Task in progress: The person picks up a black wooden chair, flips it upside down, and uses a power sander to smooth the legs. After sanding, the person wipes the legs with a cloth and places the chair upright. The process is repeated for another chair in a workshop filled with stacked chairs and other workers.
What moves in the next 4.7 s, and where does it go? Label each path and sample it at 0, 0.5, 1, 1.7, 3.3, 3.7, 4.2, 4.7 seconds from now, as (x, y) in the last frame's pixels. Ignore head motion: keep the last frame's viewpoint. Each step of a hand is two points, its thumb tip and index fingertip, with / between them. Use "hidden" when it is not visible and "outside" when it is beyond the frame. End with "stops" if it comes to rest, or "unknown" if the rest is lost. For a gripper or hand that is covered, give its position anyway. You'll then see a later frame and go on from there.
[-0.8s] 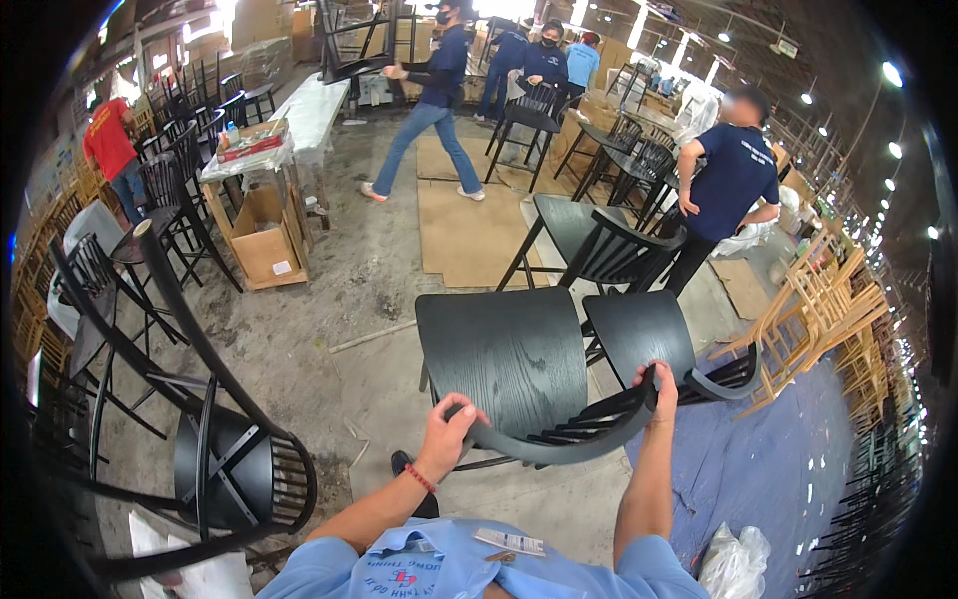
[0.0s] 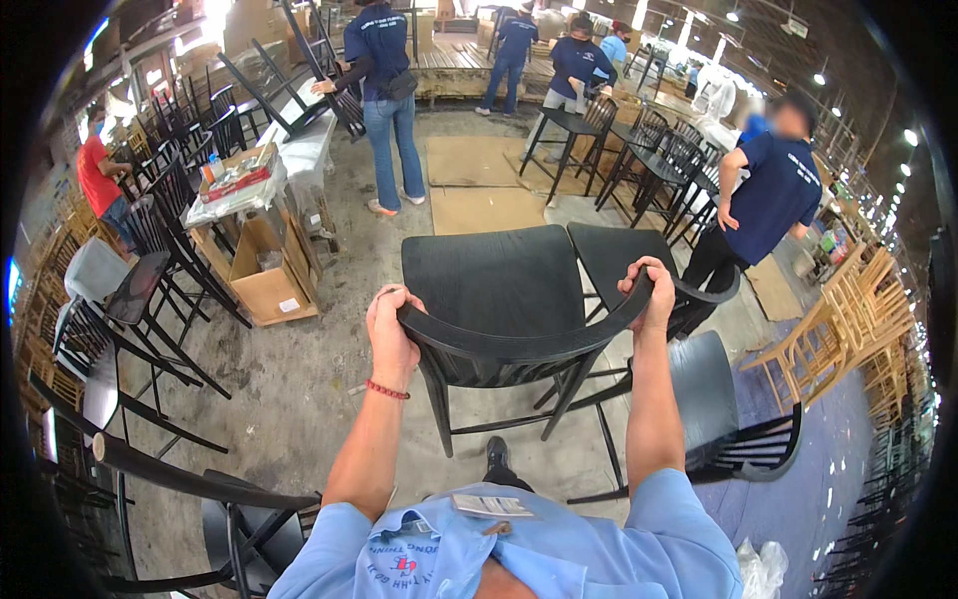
black slat-back wooden chair: (497, 311) (504, 296) (510, 291) stops
black slat-back wooden chair: (239, 532) (239, 532) (239, 532) (230, 554) outside outside (580, 572) (543, 480)
left hand: (396, 292)/(407, 294) (442, 280)/(448, 289) (378, 364)/(372, 369) (277, 489)/(266, 500) unknown
right hand: (651, 269)/(640, 261) (620, 259)/(614, 261) (635, 299)/(636, 295) (485, 460)/(486, 453) outside outside outside outside/(531, 598)

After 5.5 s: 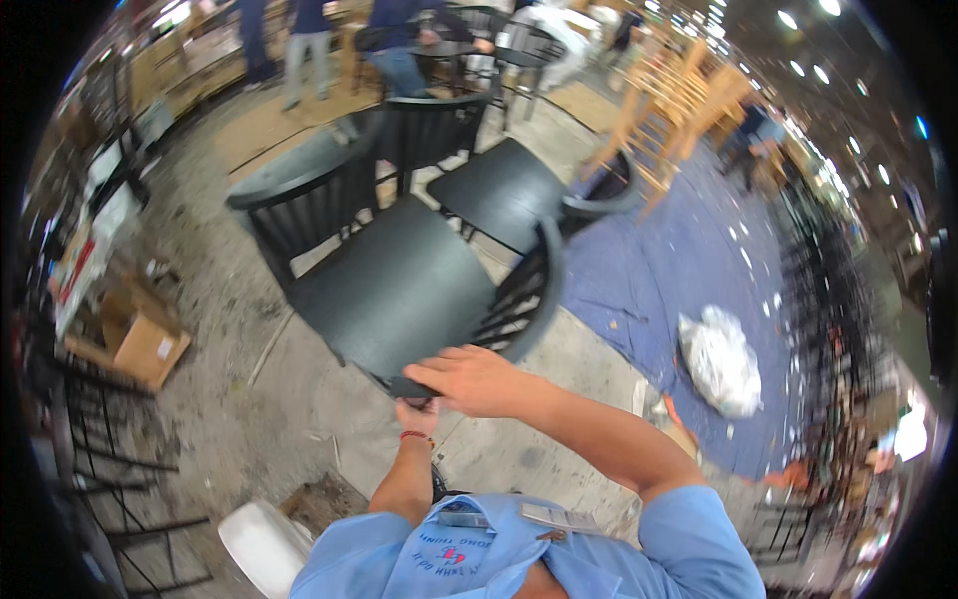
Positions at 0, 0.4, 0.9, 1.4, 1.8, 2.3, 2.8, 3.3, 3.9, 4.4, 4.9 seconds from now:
black slat-back wooden chair: (407, 297) (257, 286) (257, 286) (257, 286) (257, 286) (257, 286) (257, 286) (257, 286) (257, 286) (257, 286) hidden
large clear plastic bag: (720, 361) (720, 361) (720, 361) (720, 361) (720, 361) (720, 361) (718, 347) (719, 356) (746, 348) (773, 337) (755, 314)
left hand: (402, 384)/(413, 373) (461, 423)/(466, 435) (626, 420)/(620, 424) (691, 424)/(684, 423) (737, 376)/(731, 378) (733, 359)/(727, 364) (733, 324)/(718, 318) (752, 359)/(749, 358) (768, 347)/(761, 350) (779, 322)/(771, 320) (799, 283)/(794, 288)
right hand: (439, 401)/(409, 374) (592, 511)/(589, 505) (625, 586)/(618, 579) (707, 539)/(699, 540) (751, 478)/(744, 481) (774, 427)/(769, 430) (785, 417)/(782, 424) (776, 359)/(772, 370) (770, 330)/(763, 329) (804, 323)/(799, 311) (767, 333)/(761, 334)

